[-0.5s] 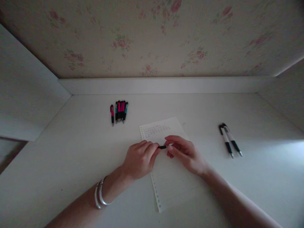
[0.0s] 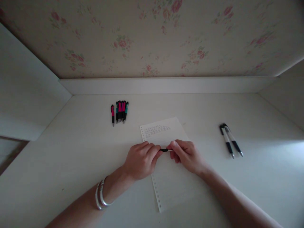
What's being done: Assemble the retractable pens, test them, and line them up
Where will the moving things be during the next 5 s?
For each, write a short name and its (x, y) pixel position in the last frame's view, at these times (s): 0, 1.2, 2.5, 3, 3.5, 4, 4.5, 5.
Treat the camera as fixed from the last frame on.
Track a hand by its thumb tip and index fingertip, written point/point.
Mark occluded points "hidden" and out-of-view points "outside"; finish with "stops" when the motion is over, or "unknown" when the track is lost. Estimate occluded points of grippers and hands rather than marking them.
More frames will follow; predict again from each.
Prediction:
white and black retractable pen: (159, 150) (159, 148) (164, 150) (165, 153) (165, 151) (165, 153) (174, 152) (172, 157)
left hand: (161, 152)/(160, 151) (161, 150)/(161, 149) (166, 155)/(166, 159) (167, 156)/(166, 161) (166, 155)/(163, 162) (166, 157)/(163, 161) (176, 180)/(179, 158) (181, 189)/(180, 175)
right hand: (169, 144)/(168, 153) (168, 147)/(166, 151) (172, 147)/(165, 138) (172, 147)/(170, 147) (176, 142)/(170, 138) (172, 143)/(172, 146) (182, 132)/(177, 135) (174, 143)/(166, 143)

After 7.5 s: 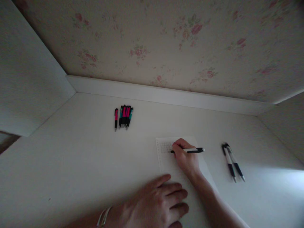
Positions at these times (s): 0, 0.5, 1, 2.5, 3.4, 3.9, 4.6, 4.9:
white and black retractable pen: (187, 151) (188, 151) (195, 154) (227, 166) (234, 167) stops
pink retractable pen body: (116, 119) (116, 119) (116, 119) (116, 119) (116, 118) (107, 122) (148, 149) (177, 169)
black rubber pen grip: (116, 125) (116, 125) (116, 125) (116, 125) (116, 123) (101, 126) (152, 150) (186, 167)
left hand: (186, 224)/(186, 213) (187, 225)/(185, 214) (187, 224)/(186, 213) outside/(192, 211) (117, 126)/(110, 129) (93, 133)/(93, 134) (164, 209)/(171, 197) (173, 178)/(177, 166)
right hand: (175, 145)/(174, 150) (176, 145)/(175, 151) (180, 139)/(181, 138) (232, 177)/(216, 166) (215, 177)/(206, 172) (215, 176)/(209, 170) (160, 198)/(152, 190) (178, 172)/(181, 166)

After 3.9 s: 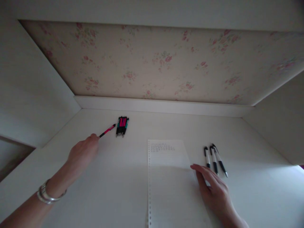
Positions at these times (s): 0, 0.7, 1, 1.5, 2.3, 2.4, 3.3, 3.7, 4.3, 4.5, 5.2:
pink retractable pen body: (106, 132) (139, 151) (161, 165) (155, 162) (155, 166) (155, 166) (150, 174) stops
black rubber pen grip: (102, 135) (142, 152) (169, 164) (162, 161) (162, 165) (162, 165) (159, 172) stops
left hand: (95, 142)/(95, 143) (144, 189)/(151, 182) (159, 174)/(161, 163) (152, 167)/(157, 162) (153, 168)/(157, 166) (153, 168)/(157, 167) (156, 176)/(158, 176) (155, 175)/(157, 177) (154, 174)/(155, 177) stops
right hand: (199, 173)/(193, 168) (147, 190)/(140, 182) (162, 167)/(165, 163) (169, 158)/(171, 169) (168, 160)/(174, 172) (168, 160)/(174, 173) (162, 169)/(167, 182) (162, 171)/(162, 179) (163, 169)/(164, 177) (163, 170)/(162, 174) (163, 170)/(163, 177)

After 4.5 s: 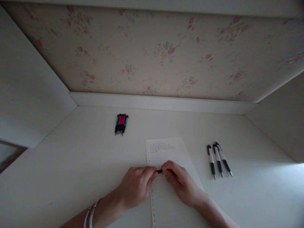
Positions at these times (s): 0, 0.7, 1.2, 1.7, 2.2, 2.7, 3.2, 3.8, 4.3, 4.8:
pink retractable pen body: (151, 174) (151, 174) (149, 181) (152, 176) (152, 181) (151, 179) (153, 179) (149, 174) (145, 170) (147, 170)
silver pen tip cone: hidden hidden hidden hidden hidden hidden (168, 167) (164, 163) (161, 160) (160, 161)
black rubber pen grip: (160, 171) (159, 172) (157, 177) (162, 172) (160, 175) (160, 173) (162, 172) (157, 165) (153, 159) (156, 160)
left hand: (155, 173)/(156, 178) (154, 174)/(156, 179) (157, 172)/(154, 188) (158, 176)/(160, 173) (160, 169)/(161, 181) (162, 177)/(160, 179) (160, 173)/(158, 186) (156, 165)/(154, 177) (152, 159)/(152, 169) (156, 165)/(156, 168)
right hand: (165, 171)/(164, 175) (165, 170)/(164, 177) (164, 174)/(162, 180) (164, 167)/(170, 180) (165, 169)/(165, 177) (165, 168)/(163, 172) (167, 168)/(165, 167) (175, 156)/(173, 157) (164, 163)/(159, 163) (161, 177)/(152, 166)

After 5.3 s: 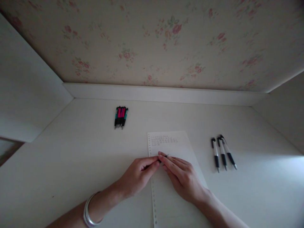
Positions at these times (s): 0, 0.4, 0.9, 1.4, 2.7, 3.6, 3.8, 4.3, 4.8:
pink retractable pen body: (150, 166) (150, 168) (150, 166) (154, 176) (158, 171) (158, 175) (158, 176) (160, 172) (159, 173)
black rubber pen grip: (162, 159) (169, 156) (173, 154) (164, 162) stops
black pen front barrel: hidden (161, 161) (161, 158) (165, 170) (170, 164) (171, 167) (171, 170) (173, 165) (172, 164)
left hand: (161, 163)/(167, 164) (163, 165)/(167, 163) (159, 161)/(158, 168) (166, 176)/(161, 174) (160, 165)/(158, 181) (159, 164)/(159, 176) (161, 166)/(159, 177) (163, 169)/(164, 179) (159, 164)/(163, 173)
right hand: (166, 168)/(158, 155) (177, 160)/(171, 151) (170, 154)/(168, 147) (164, 164)/(162, 172) (171, 159)/(167, 163) (173, 161)/(170, 165) (174, 163)/(170, 167) (175, 159)/(172, 164) (174, 159)/(170, 163)

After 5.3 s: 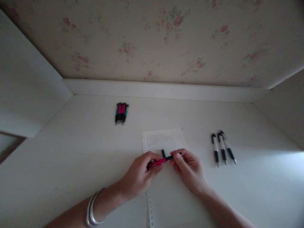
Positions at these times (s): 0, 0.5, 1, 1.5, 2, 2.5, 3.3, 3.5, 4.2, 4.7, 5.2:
pink retractable pen body: (157, 163) (158, 162) (157, 161) (155, 160) (156, 162) (150, 166) (149, 165) (153, 170) (149, 160) (168, 168) (182, 149)
black pen front barrel: (171, 157) (178, 155) (192, 147) (168, 157) stops
thin pen ink refill: hidden (169, 157) (170, 152) (168, 151) (168, 153) (163, 154) (160, 150) (169, 157) (174, 150) stops
small metal pen spring: hidden hidden (175, 148) (173, 147) (173, 148) (171, 150) (168, 151) stops
left hand: (163, 165)/(161, 167) (160, 160)/(160, 169) (158, 161)/(163, 157) (158, 159)/(162, 156) (159, 161)/(164, 159) (160, 161)/(160, 167) (159, 158)/(158, 168) (163, 167)/(163, 170) (152, 149)/(156, 153) (161, 156)/(163, 166) (162, 166)/(163, 168)
right hand: (174, 152)/(170, 157) (183, 149)/(177, 153) (196, 141)/(191, 146) (175, 149)/(175, 154) (171, 159)/(165, 147) (183, 148)/(177, 145) (174, 161)/(168, 157) (167, 170)/(160, 162) (172, 159)/(166, 156) (167, 170)/(163, 165) (180, 156)/(178, 153)

